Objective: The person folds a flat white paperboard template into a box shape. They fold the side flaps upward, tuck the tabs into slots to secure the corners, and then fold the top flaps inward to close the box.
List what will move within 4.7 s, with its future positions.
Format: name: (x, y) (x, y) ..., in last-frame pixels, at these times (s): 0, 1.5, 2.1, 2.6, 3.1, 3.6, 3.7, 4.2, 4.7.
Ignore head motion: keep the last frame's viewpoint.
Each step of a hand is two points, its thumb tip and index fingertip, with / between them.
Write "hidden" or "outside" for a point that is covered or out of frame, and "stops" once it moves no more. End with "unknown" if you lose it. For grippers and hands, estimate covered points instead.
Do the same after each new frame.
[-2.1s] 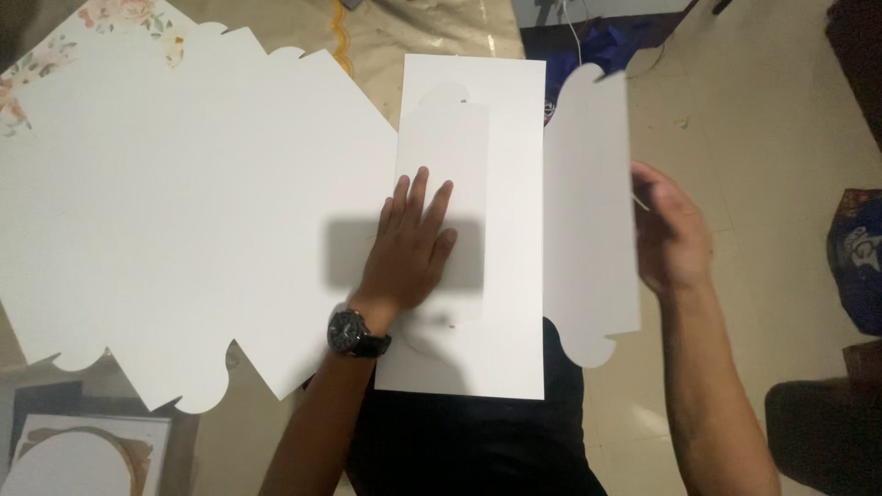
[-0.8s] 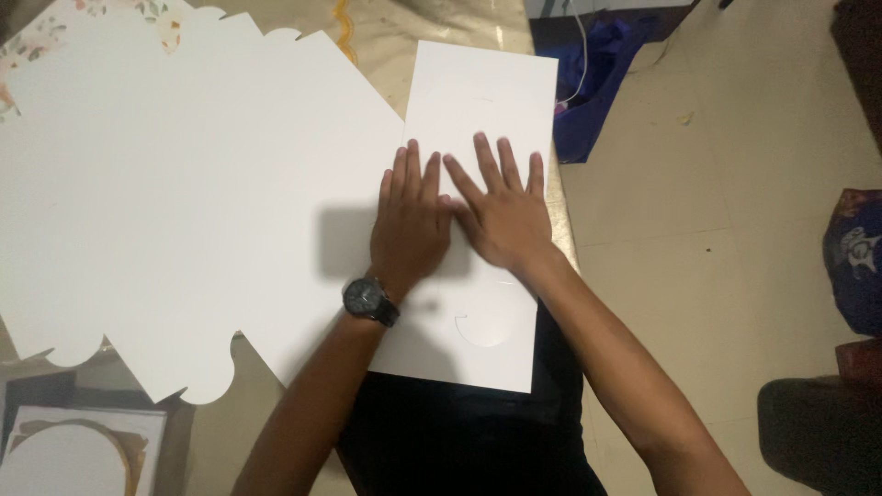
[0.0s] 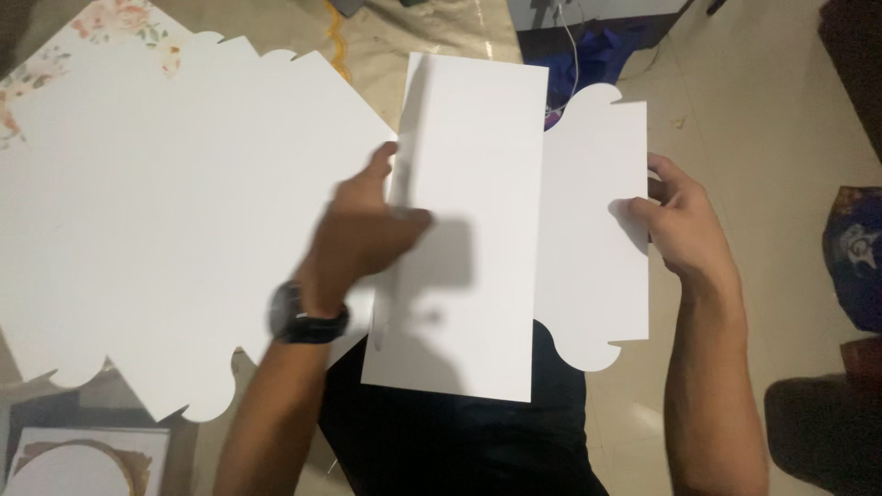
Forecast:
white paperboard box template: (471, 227) (446, 276) (452, 294) (465, 294) (470, 300) (474, 297) (476, 297) (469, 303) (479, 302)
left hand: (419, 222)/(388, 151) (343, 113)/(370, 78) (333, 156)/(353, 128) (340, 170)/(355, 145) (360, 190)/(383, 160) (369, 193)/(397, 163) (369, 197)/(396, 163) (372, 225)/(380, 144) (436, 251)/(414, 133)
right hand: (624, 206)/(632, 157) (516, 147)/(486, 114) (532, 150)/(509, 118) (535, 150)/(513, 120) (516, 152)/(497, 124) (487, 151)/(481, 129) (486, 150)/(483, 130) (483, 174)/(472, 162) (460, 170)/(459, 155)

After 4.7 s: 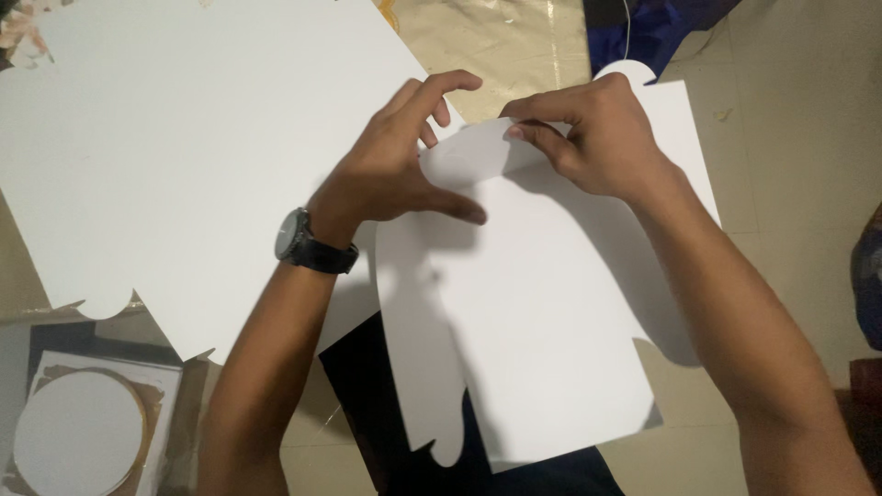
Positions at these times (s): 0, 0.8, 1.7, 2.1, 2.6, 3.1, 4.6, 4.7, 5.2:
white paperboard box template: (517, 276) (506, 274) (504, 283) (507, 286) (506, 303) (507, 289) (452, 282) (453, 283) (452, 292)
left hand: (478, 217)/(474, 84) (409, 163)/(418, 155) (400, 193)/(425, 167) (365, 212)/(407, 178) (366, 168)/(397, 123) (388, 172)/(410, 138) (391, 178)/(415, 159) (390, 180)/(414, 162) (405, 192)/(424, 181)
right hand: (514, 132)/(514, 115) (521, 136)/(527, 123) (500, 145)/(505, 140) (488, 151)/(494, 148) (482, 150)/(491, 146) (485, 136)/(496, 132) (549, 112)/(531, 82) (535, 125)/(512, 86) (554, 153)/(499, 157)

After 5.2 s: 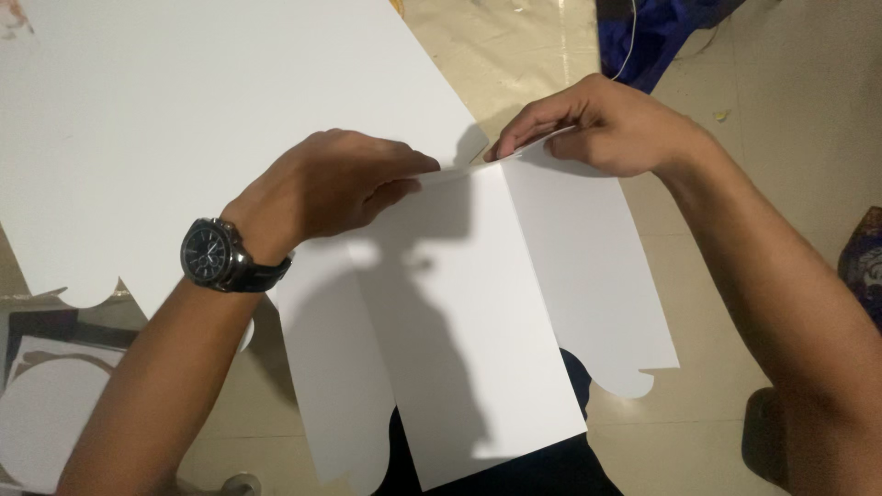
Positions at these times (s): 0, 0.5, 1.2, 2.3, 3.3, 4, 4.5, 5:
white paperboard box template: (452, 289) (461, 292) (458, 289) (464, 300) (460, 308) (469, 239) (459, 245) (535, 250)
left hand: (409, 185)/(429, 174) (469, 166)/(433, 161) (415, 162)/(416, 137) (434, 212)/(434, 194) (478, 350)/(468, 329) (365, 104)/(362, 85) (351, 115)/(386, 88) (375, 300)/(368, 285)
right hand: (561, 153)/(506, 153) (526, 148)/(479, 154) (578, 141)/(556, 120) (517, 167)/(491, 169) (578, 296)/(532, 293) (642, 104)/(653, 81) (658, 138)/(654, 120) (778, 208)/(775, 197)

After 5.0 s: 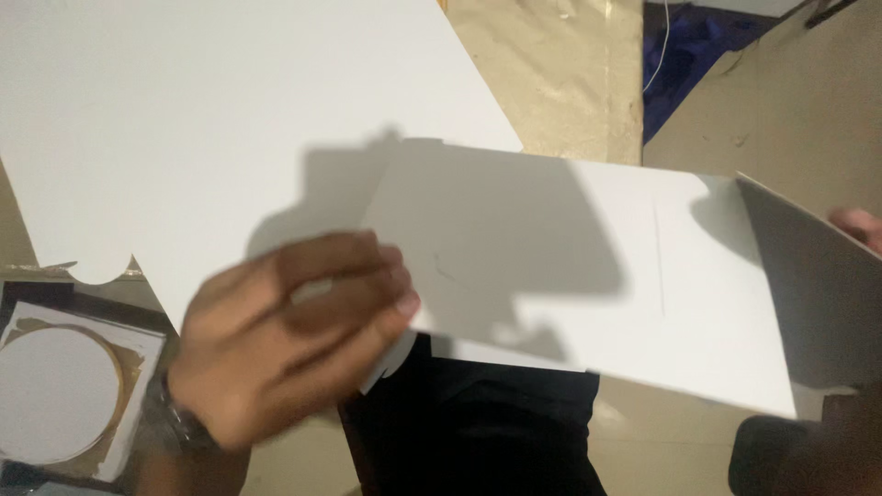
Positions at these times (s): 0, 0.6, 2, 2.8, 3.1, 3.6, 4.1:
white paperboard box template: (565, 276) (583, 306) (535, 329) (523, 267) (522, 268) (519, 275) (522, 283)
left hand: (416, 319)/(413, 305) (419, 340)/(415, 343) (450, 384)/(485, 333) (454, 138)/(453, 132) (489, 161)/(508, 141) (472, 158)/(515, 136) (496, 167)/(518, 155)
right hand: (804, 257)/(801, 246) (880, 385)/outside (755, 378)/(708, 367) (766, 178)/(740, 175) (645, 151)/(643, 141) (644, 139)/(651, 149) (585, 148)/(639, 100)

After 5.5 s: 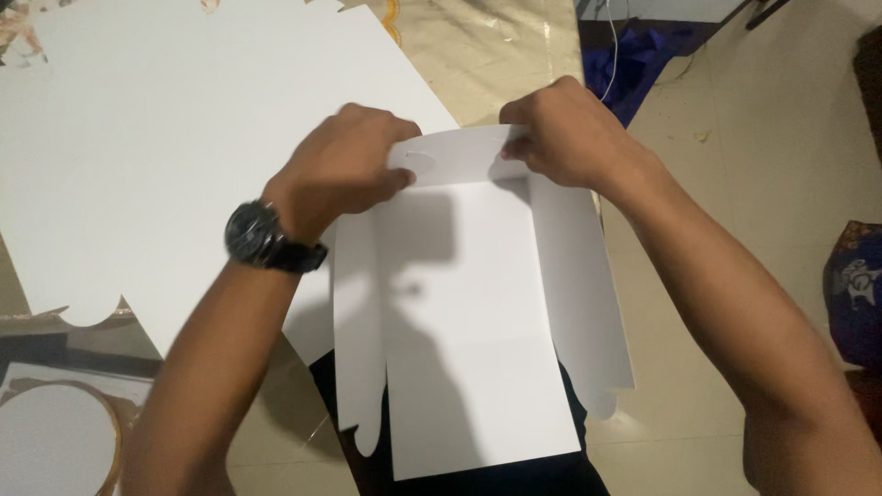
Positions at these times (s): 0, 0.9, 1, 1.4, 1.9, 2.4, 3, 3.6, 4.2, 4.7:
white paperboard box template: (466, 265) (377, 238) (403, 245) (458, 276) (514, 369) (453, 197) (442, 204) (420, 192) (441, 187) (460, 189)
left hand: (403, 176)/(412, 150) (367, 131)/(340, 139) (390, 148)/(351, 178) (428, 231)/(429, 252) (517, 259)/(564, 362) (326, 273)/(355, 267) (337, 256)/(341, 238) (342, 230)/(336, 217) (394, 232)/(398, 209) (351, 213)/(339, 192)
right hand: (507, 151)/(518, 140) (649, 227)/(635, 209) (629, 237)/(619, 198) (608, 350)/(614, 182) (637, 313)/(579, 143) (609, 170)/(636, 130) (558, 165)/(566, 139) (559, 185)/(569, 168) (529, 209)/(538, 203) (584, 186)/(595, 183)

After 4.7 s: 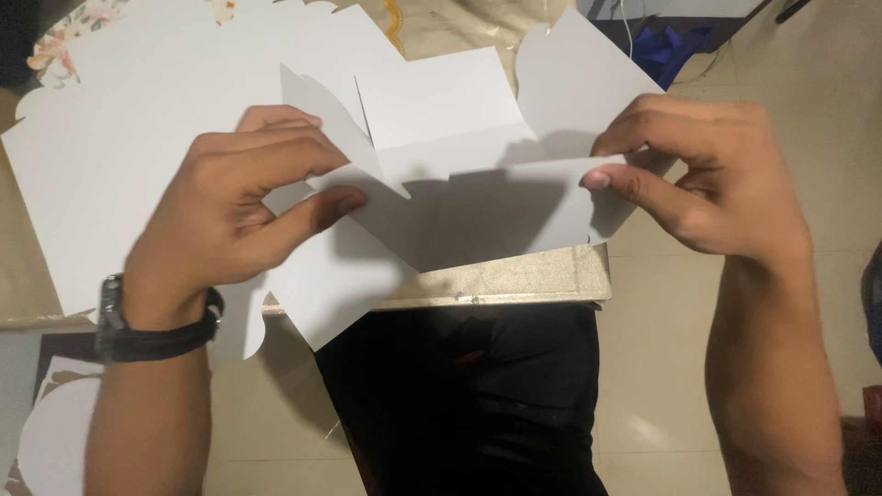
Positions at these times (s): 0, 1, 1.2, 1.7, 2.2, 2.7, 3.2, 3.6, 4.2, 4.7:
white paperboard box template: (462, 179) (460, 177) (470, 155) (479, 165) (478, 149) (474, 164) (469, 159) (466, 154) (458, 138) (459, 122)
left hand: (355, 203)/(344, 184) (355, 164)/(361, 174) (333, 172)/(326, 185) (400, 223)/(383, 199) (345, 217)/(335, 199) (393, 196)/(377, 178) (445, 195)/(404, 68) (424, 177)/(380, 77) (441, 191)/(445, 109) (429, 204)/(427, 154)
right hand: (590, 173)/(601, 170) (557, 170)/(565, 170) (634, 156)/(647, 150) (655, 131)/(669, 124) (636, 98)/(640, 94) (577, 125)/(595, 114) (525, 139)/(539, 133) (538, 137)/(556, 126) (517, 184)/(529, 161) (482, 201)/(503, 200)

